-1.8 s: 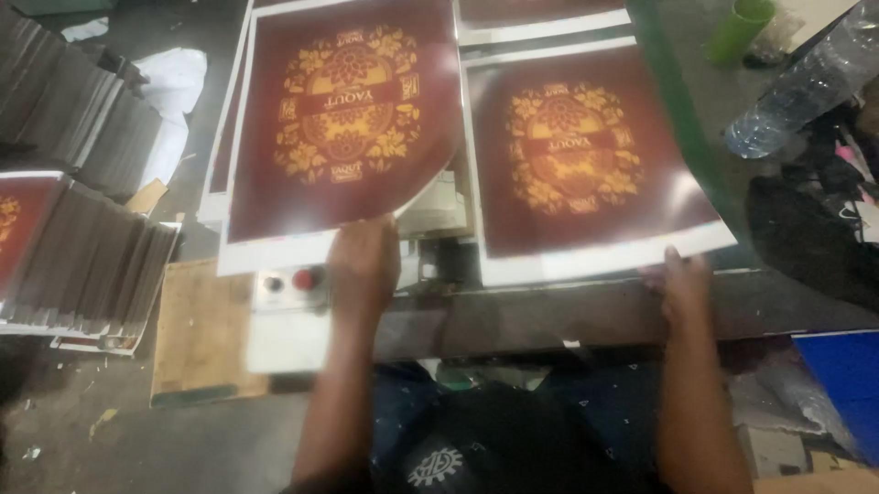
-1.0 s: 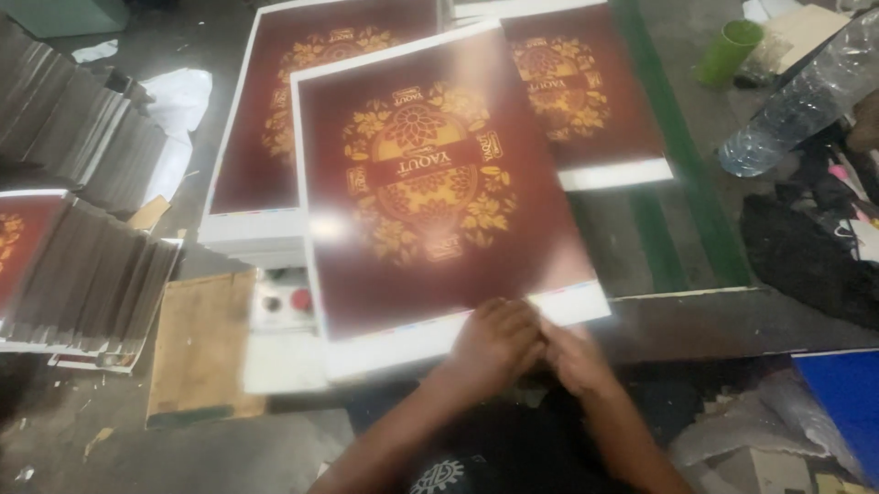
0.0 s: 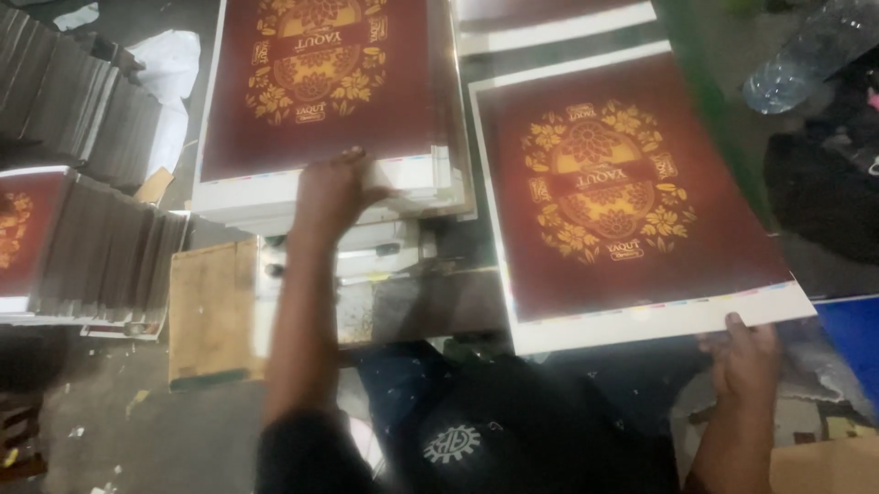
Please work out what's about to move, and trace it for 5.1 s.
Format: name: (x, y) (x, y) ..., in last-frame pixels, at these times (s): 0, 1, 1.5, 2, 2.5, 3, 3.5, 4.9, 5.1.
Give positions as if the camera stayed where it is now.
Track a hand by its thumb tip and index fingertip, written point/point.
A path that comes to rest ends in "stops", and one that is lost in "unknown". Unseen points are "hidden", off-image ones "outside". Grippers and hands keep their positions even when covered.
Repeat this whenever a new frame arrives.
red and gold printed sheet: (600, 181) outside outside outside outside hidden hidden hidden hidden
red and gold printed sheet: (319, 52) (504, 64) (499, 131) (635, 150) (685, 126) outside stops
red and gold printed sheet: hidden outside outside (334, 34) (349, 30) (415, 81) (503, 114) (617, 146) (605, 117)
red and gold printed sheet: hidden hidden hidden hidden hidden outside outside (382, 63) (396, 67)
left hand: (395, 194)/(366, 167) (499, 283)/(487, 276) (520, 274)/(508, 257) (403, 189)/(389, 159) (367, 142)/(371, 151) (451, 241)/(447, 235) (570, 317)/(559, 287) (387, 185)/(387, 196) (421, 203)/(422, 208)
right hand: (729, 314)/(733, 300) (605, 247)/(604, 230) (617, 286)/(609, 288) (734, 302)/(741, 282) (709, 273)/(712, 265) (674, 226)/(692, 219) (577, 275)/(557, 268) (709, 275)/(713, 266) (693, 231)/(699, 224)

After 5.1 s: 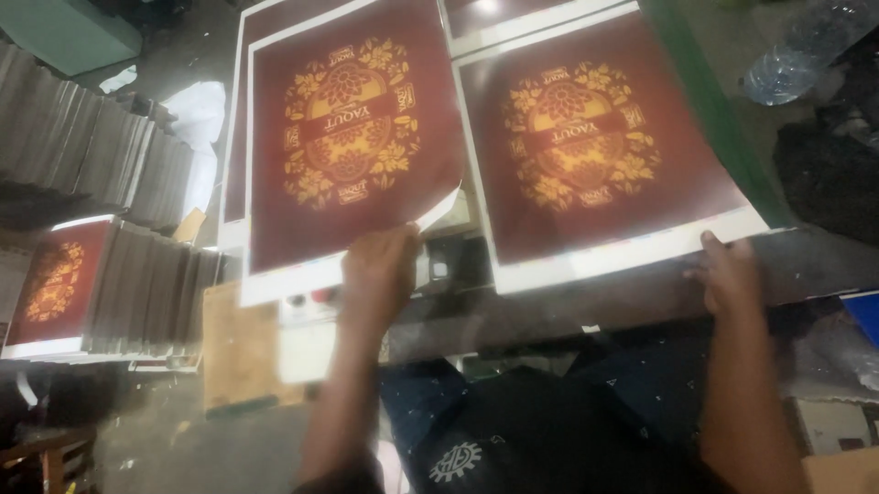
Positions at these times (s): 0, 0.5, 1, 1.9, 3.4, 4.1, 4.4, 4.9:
red and gold printed sheet: (580, 137) (573, 57) (573, 57) (573, 57) hidden hidden hidden hidden
red and gold printed sheet: (350, 126) (408, 155) (483, 177) (620, 182) (525, 9) (525, 9) (525, 9) hidden
red and gold printed sheet: hidden (320, 59) (320, 59) (333, 86) (495, 153) (607, 189) (594, 180) (531, 15)
red and gold printed sheet: hidden hidden hidden hidden (311, 91) (325, 90) (326, 98) (360, 142)
left hand: (415, 236)/(416, 240) (536, 295)/(520, 294) (443, 235)/(440, 243) (343, 180)/(352, 176) (450, 236)/(449, 235) (380, 203)/(380, 208) (355, 195)/(358, 207) (433, 248)/(431, 253)
right hand: (705, 234)/(712, 226) (581, 308)/(573, 283) (661, 281)/(656, 274) (768, 310)/(774, 297) (653, 275)/(654, 266) (755, 309)/(759, 298) (738, 298)/(737, 292) (696, 245)/(705, 240)

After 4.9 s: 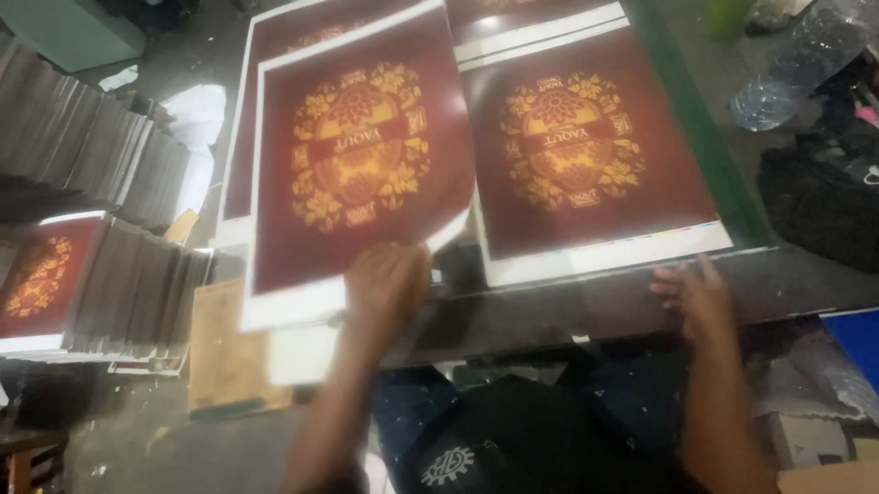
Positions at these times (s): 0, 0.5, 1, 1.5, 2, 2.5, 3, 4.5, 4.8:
red and gold printed sheet: (360, 148) (417, 178) (509, 169) (599, 188) (571, 176) (527, 66) (527, 66) (527, 66) hidden
red and gold printed sheet: (302, 30) (302, 30) (302, 30) (330, 96) (348, 127) (340, 142) (406, 165) (586, 187) (561, 153)
red and gold printed sheet: hidden hidden hidden hidden hidden (298, 52) (298, 52) (344, 122) (339, 137)
left hand: (427, 255)/(425, 260) (562, 322)/(544, 313) (406, 221)/(413, 216) (384, 219)/(377, 207) (383, 231)/(385, 242) (397, 253)/(401, 253) (546, 336)/(542, 317) (371, 214)/(373, 227) (387, 244)/(394, 239)
right hand: (680, 262)/(689, 257) (573, 311)/(549, 317) (669, 295)/(664, 284) (742, 327)/(740, 314) (706, 301)/(711, 287) (677, 256)/(683, 246) (564, 304)/(545, 304) (727, 313)/(734, 294) (691, 241)/(695, 231)

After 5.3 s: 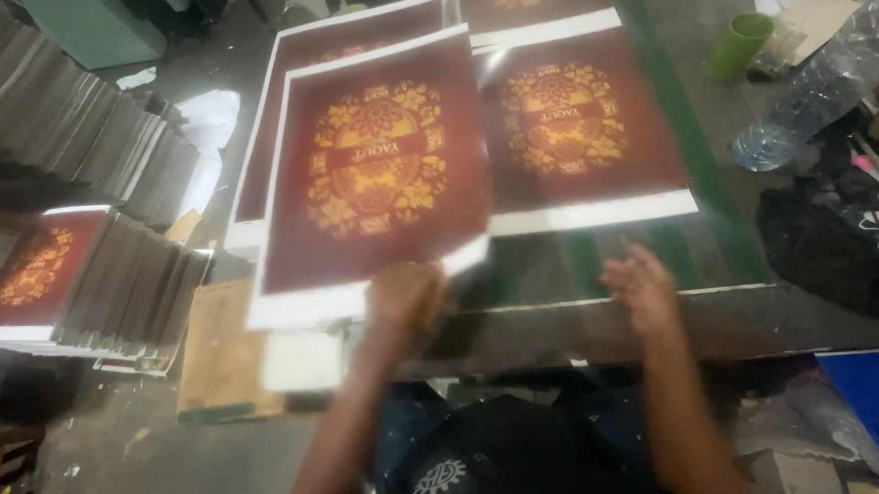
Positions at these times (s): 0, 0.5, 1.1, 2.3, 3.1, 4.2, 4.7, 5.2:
red and gold printed sheet: (378, 161) (447, 186) (573, 188) (544, 62) (544, 62) (544, 62) hidden hidden
red and gold printed sheet: (336, 44) (336, 44) (340, 112) (352, 118) (438, 160) (599, 190) (563, 127) (528, 51)
red and gold printed sheet: hidden hidden hidden hidden (301, 133) (345, 142) (340, 141) (377, 153)
left hand: (443, 278)/(440, 277) (530, 334)/(527, 312) (402, 244)/(394, 206) (407, 237)/(402, 239) (542, 319)/(536, 305) (394, 253)/(398, 247) (397, 270)/(400, 255) (455, 266)/(455, 258)
right hand: (632, 258)/(631, 248) (578, 312)/(565, 312) (727, 343)/(735, 322) (655, 263)/(681, 253) (551, 307)/(532, 302) (741, 326)/(755, 311) (679, 207)/(682, 201) (563, 270)/(554, 253)

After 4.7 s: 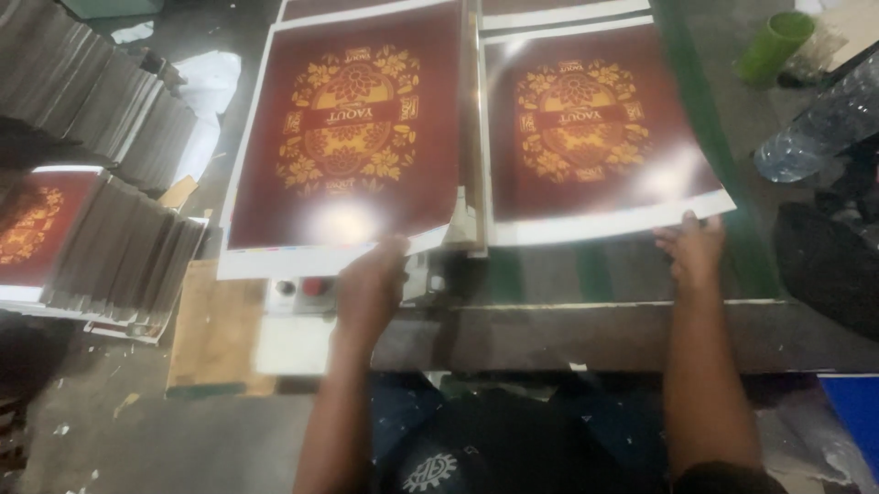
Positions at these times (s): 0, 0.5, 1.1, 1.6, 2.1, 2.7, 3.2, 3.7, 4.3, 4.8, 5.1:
red and gold printed sheet: (580, 121) (556, 38) (556, 38) (556, 38) hidden hidden hidden hidden hidden hidden hidden
red and gold printed sheet: (347, 121) (387, 138) (567, 167) (584, 214) (581, 148) (581, 148) (581, 148) (581, 148) hidden hidden hidden
red and gold printed sheet: hidden (346, 23) (346, 23) (355, 89) (347, 100) (350, 78) (470, 145) (594, 191) (600, 183) (577, 123) (555, 49)
red and gold printed sheet: hidden hidden hidden hidden hidden (396, 136) (396, 136) (346, 123) (348, 118) (339, 137) (378, 152)
left hand: (398, 259)/(402, 244) (458, 259)/(459, 251) (435, 235)/(428, 224) (428, 221)/(402, 198) (393, 193)/(396, 199) (335, 121)/(334, 138) (552, 313)/(547, 286) (417, 277)/(401, 219) (396, 253)/(398, 245) (386, 257)/(390, 245) (451, 263)/(450, 261)
right hand: (688, 212)/(692, 205) (566, 269)/(558, 251) (694, 309)/(691, 308) (715, 333)/(724, 316) (675, 262)/(683, 254) (632, 293)/(631, 274) (589, 281)/(578, 273) (756, 347)/(762, 329) (731, 298)/(740, 289) (693, 206)/(703, 208) (602, 276)/(604, 260)

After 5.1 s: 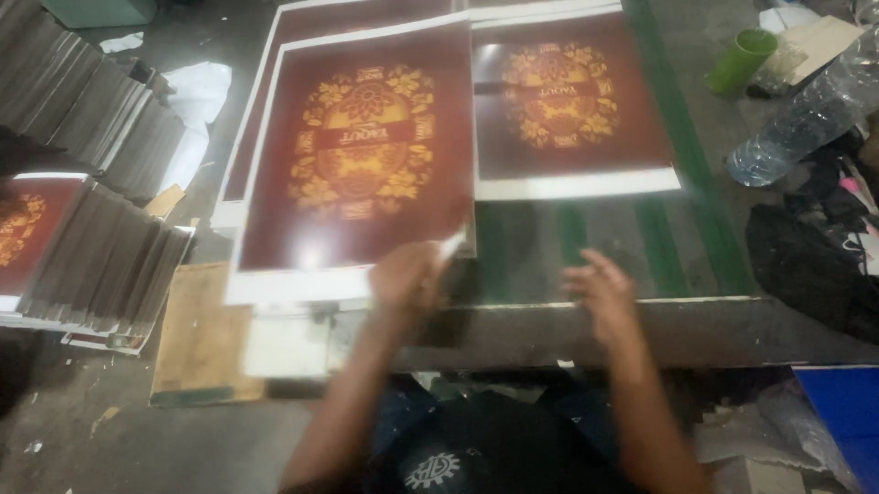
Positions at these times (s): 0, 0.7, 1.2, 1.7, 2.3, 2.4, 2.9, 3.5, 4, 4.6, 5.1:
red and gold printed sheet: (364, 141) (532, 169) (588, 202) (562, 143) (571, 73) (571, 73) (571, 73) (571, 73) hidden hidden hidden
red and gold printed sheet: (336, 22) (336, 22) (338, 84) (335, 88) (338, 84) (344, 71) (444, 140) (574, 165) (554, 153) (539, 77) (539, 77)
red and gold printed sheet: hidden hidden hidden hidden hidden (329, 84) (329, 84) (329, 84) (334, 88) (311, 104) (454, 152)
left hand: (438, 254)/(436, 253) (414, 229)/(397, 208) (409, 221)/(391, 210) (388, 197)/(384, 198) (332, 148)/(332, 152) (307, 130)/(309, 143) (558, 295)/(548, 290) (420, 232)/(385, 183) (385, 215)/(384, 214) (391, 210)/(390, 207) (547, 307)/(534, 286)
right hand: (585, 266)/(586, 251) (694, 310)/(699, 295) (743, 330)/(741, 325) (684, 225)/(694, 219) (644, 281)/(651, 266) (628, 279)/(629, 261) (514, 299)/(521, 281) (675, 311)/(685, 290) (645, 263)/(651, 259) (602, 241)/(610, 229) (589, 285)/(579, 284)

